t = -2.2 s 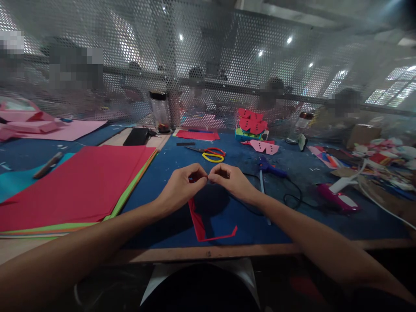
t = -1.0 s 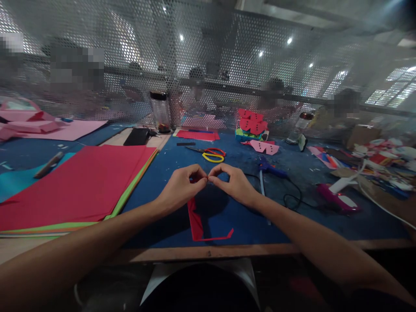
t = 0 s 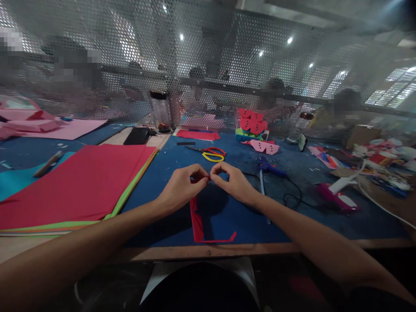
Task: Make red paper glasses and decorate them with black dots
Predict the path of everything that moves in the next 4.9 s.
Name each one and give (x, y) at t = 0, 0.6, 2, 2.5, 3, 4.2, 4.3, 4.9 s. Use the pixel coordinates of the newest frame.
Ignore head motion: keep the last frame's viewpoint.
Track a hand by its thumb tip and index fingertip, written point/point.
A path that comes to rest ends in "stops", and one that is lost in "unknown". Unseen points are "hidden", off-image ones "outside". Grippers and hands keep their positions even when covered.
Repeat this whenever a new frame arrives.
red paper glasses: (196, 221) (200, 217) (197, 184) (192, 179) (195, 177) (199, 170) stops
left hand: (208, 179)/(209, 180) (207, 177)/(208, 178) (191, 158)/(188, 159) (185, 155)/(183, 156) (186, 154)/(183, 156) (185, 150)/(185, 150) stops
right hand: (214, 176)/(212, 176) (217, 167)/(209, 173) (225, 157)/(215, 168) (227, 161)/(219, 166) (225, 161)/(222, 164) (232, 152)/(230, 154) (232, 152)/(229, 154) (230, 154)/(223, 154)

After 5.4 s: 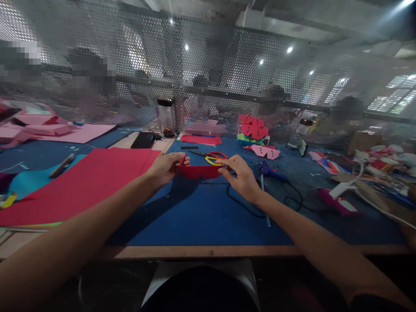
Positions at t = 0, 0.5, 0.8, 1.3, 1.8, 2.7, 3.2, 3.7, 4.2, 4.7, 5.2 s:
red paper glasses: (200, 172) (201, 175) (203, 173) (204, 170) (208, 168) (208, 171) (203, 162) stops
blue hot glue gun: (267, 171) (267, 171) (267, 171) (267, 171) (267, 171) (267, 171) (267, 171) (265, 168) (253, 149) (227, 164) (224, 168)
left hand: (186, 155)/(186, 156) (188, 155)/(188, 157) (188, 154)/(188, 156) (189, 155)/(189, 155) (194, 154)/(196, 147) (201, 167)/(204, 162) (196, 160)/(197, 162) stops
right hand: (221, 171)/(217, 162) (221, 172)/(219, 173) (223, 169)/(220, 170) (226, 167)/(223, 168) (227, 165)/(226, 167) (225, 167)/(224, 168) (269, 162)/(268, 157) (273, 176)/(271, 166) (250, 156)/(249, 155) (229, 176)/(232, 176) (226, 180)/(233, 182)

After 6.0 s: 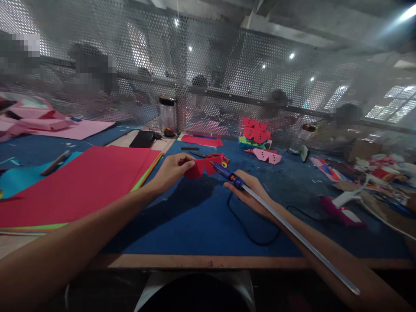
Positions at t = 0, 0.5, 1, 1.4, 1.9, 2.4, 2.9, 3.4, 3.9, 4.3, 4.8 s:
red paper glasses: (203, 166) (203, 166) (203, 166) (203, 166) (203, 165) (201, 163) (169, 147) (163, 152) (164, 154) stops
blue hot glue gun: (229, 176) (230, 176) (230, 176) (230, 177) (230, 176) (234, 173) (231, 169) (209, 172) stops
left hand: (197, 162)/(198, 164) (197, 163)/(198, 164) (197, 162)/(198, 164) (196, 162)/(198, 164) (196, 162)/(197, 164) (193, 159)/(194, 160) (161, 146)/(162, 146) (154, 150)/(156, 151) (155, 151)/(157, 152) (156, 152)/(158, 153) (157, 154)/(160, 154)
right hand: (227, 185)/(235, 187) (227, 185)/(235, 187) (228, 184)/(235, 187) (227, 185)/(236, 187) (228, 184)/(236, 187) (229, 183)/(232, 182) (226, 181)/(228, 182) (211, 185)/(216, 189) stops

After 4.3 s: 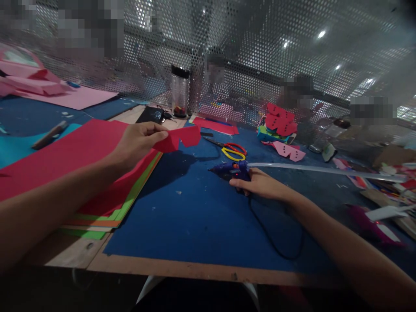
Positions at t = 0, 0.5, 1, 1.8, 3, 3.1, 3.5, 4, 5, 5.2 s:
red paper glasses: (179, 138) (180, 140) (187, 148) (196, 163) stops
blue hot glue gun: (233, 170) (235, 169) (243, 163) (241, 164) (234, 171) (234, 171) (235, 172) (234, 173) stops
left hand: (169, 134)/(171, 135) (170, 137)/(172, 137) (180, 143)/(180, 146) (190, 155)/(190, 158) stops
right hand: (231, 182)/(238, 189) (232, 181)/(238, 187) (236, 177)/(237, 179) (234, 179)/(234, 179) (233, 185)/(237, 184) (232, 186)/(237, 185) (233, 187)/(236, 186) (232, 188)/(241, 188) stops

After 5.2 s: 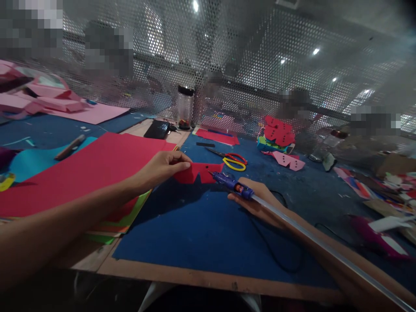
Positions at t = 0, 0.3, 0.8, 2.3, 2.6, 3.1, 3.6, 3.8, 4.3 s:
red paper glasses: (198, 172) (198, 172) (198, 172) (199, 172) (198, 172) (198, 171) (190, 158) (185, 151) (185, 151)
blue hot glue gun: (233, 184) (233, 184) (232, 184) (232, 184) (232, 184) (235, 182) (248, 168) (247, 168) (245, 179)
left hand: (192, 164)/(192, 167) (192, 164)/(192, 167) (193, 165)/(192, 167) (192, 165)/(193, 168) (192, 165)/(193, 168) (192, 165)/(192, 168) (184, 153)/(183, 155) (177, 149)/(178, 150) (178, 149)/(178, 150)
right hand: (231, 196)/(241, 197) (232, 196)/(241, 197) (231, 196)/(241, 197) (231, 196)/(242, 198) (231, 197)/(242, 197) (233, 196)/(243, 198) (241, 182)/(241, 181) (242, 181)/(244, 183) (244, 193)/(243, 193)

